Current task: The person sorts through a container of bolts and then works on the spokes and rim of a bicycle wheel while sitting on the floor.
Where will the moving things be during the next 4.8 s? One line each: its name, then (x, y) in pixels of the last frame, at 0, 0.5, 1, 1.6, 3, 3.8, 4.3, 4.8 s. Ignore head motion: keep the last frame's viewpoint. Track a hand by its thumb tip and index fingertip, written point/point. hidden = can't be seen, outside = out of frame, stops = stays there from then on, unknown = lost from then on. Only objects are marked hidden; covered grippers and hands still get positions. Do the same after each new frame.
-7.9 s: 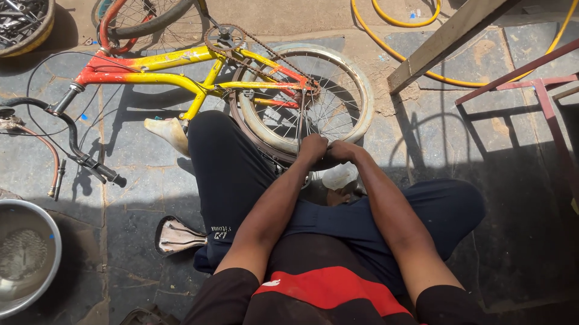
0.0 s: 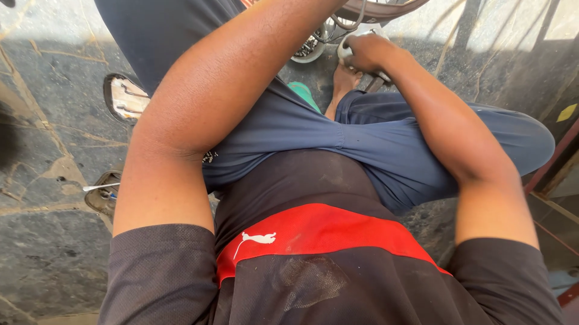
round grey container of bolts: (308, 43) (320, 57) (351, 72) (458, 6) (472, 20) (440, 27) (448, 10) (446, 9)
right hand: (345, 61)/(351, 46) (329, 53)/(322, 33) (366, 52)/(366, 46) (459, 34)/(465, 17) (456, 43)/outside (438, 32)/(444, 21) (448, 32)/(456, 22) (495, 31)/(500, 16)

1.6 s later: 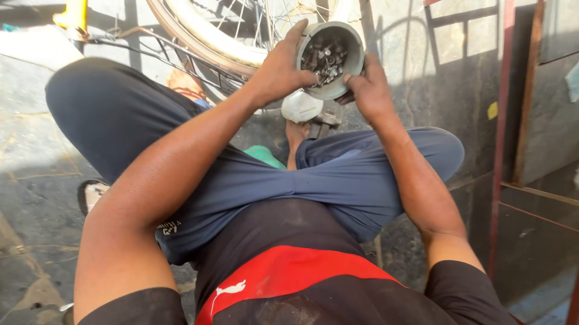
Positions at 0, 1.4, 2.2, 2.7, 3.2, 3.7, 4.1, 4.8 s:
round grey container of bolts: (329, 60) (340, 66) (326, 75) (323, 64) (323, 63) (327, 73) (323, 64) (325, 81)
left hand: (312, 79)/(301, 20) (318, 80)/(310, 26) (303, 79)/(303, 34) (298, 69)/(296, 32) (299, 68)/(297, 28) (308, 79)/(306, 34) (307, 49)/(303, 29) (309, 55)/(312, 46)
right hand: (348, 75)/(350, 63) (346, 81)/(355, 46) (334, 77)/(334, 69) (337, 76)/(339, 69) (364, 67)/(362, 57) (339, 75)/(334, 66) (339, 87)/(334, 91) (332, 81)/(324, 76)

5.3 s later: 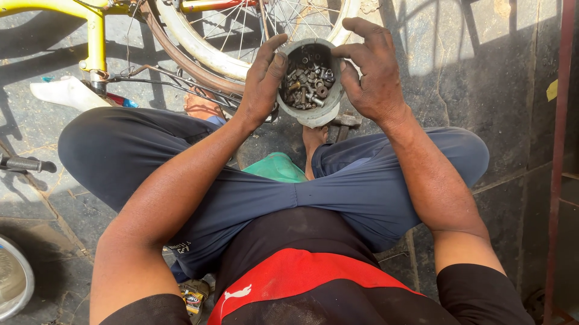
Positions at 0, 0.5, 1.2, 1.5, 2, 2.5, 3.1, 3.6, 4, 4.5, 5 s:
round grey container of bolts: (310, 79) (313, 94) (319, 88) (315, 88) (312, 87) (308, 88) (308, 84) (308, 77) (312, 97) (312, 86) (314, 89)
left hand: (280, 58)/(284, 37) (277, 59)/(307, 68) (303, 65)/(312, 55) (293, 59)/(310, 54) (286, 55)/(306, 54) (284, 59)/(295, 59) (282, 60)/(294, 57) (276, 55)/(289, 50) (288, 69)/(303, 62) (282, 64)/(294, 54) (296, 77)/(297, 58)
right hand: (348, 67)/(338, 54) (345, 62)/(331, 42) (339, 58)/(327, 51) (336, 67)/(328, 53) (352, 61)/(334, 44) (294, 122)/(306, 69) (295, 125)/(305, 81) (298, 123)/(303, 105) (286, 142)/(306, 103) (295, 133)/(297, 116) (294, 135)/(300, 108)

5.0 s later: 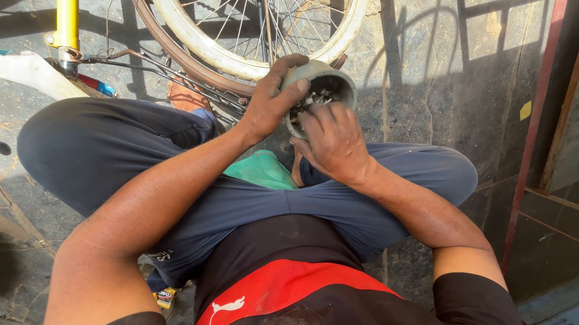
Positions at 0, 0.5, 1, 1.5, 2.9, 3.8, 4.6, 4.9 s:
round grey container of bolts: (319, 97) (314, 103) (310, 105) (306, 110) (318, 128) (296, 145) (262, 131) (270, 122)
small metal bolt: hidden hidden hidden hidden hidden (381, 69) (373, 50) (371, 44)
left hand: (304, 84)/(303, 62) (285, 65)/(306, 65) (286, 67)/(308, 71) (286, 70)/(309, 78) (311, 89)/(319, 97) (290, 136)/(289, 113) (260, 127)/(270, 111) (302, 136)/(307, 119)
right hand: (294, 143)/(303, 116) (319, 136)/(330, 126) (353, 102)/(354, 92) (348, 99)/(349, 90) (334, 124)/(336, 116) (392, 68)/(385, 61) (380, 33)/(370, 34) (381, 35)/(372, 31)

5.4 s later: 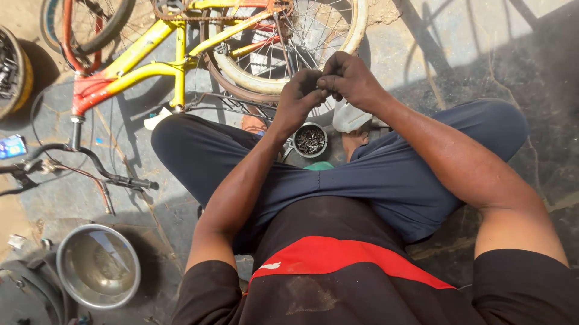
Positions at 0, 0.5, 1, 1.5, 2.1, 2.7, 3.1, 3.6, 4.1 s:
small metal bolt: (332, 65) (317, 77) (319, 85) (317, 85) (316, 85) (318, 77) (318, 80) (318, 84) (319, 88)
left hand: (325, 91)/(324, 77) (316, 80)/(313, 78) (313, 65)/(317, 87) (315, 73)/(319, 78) (310, 72)/(314, 92) (308, 70)/(315, 88) stops

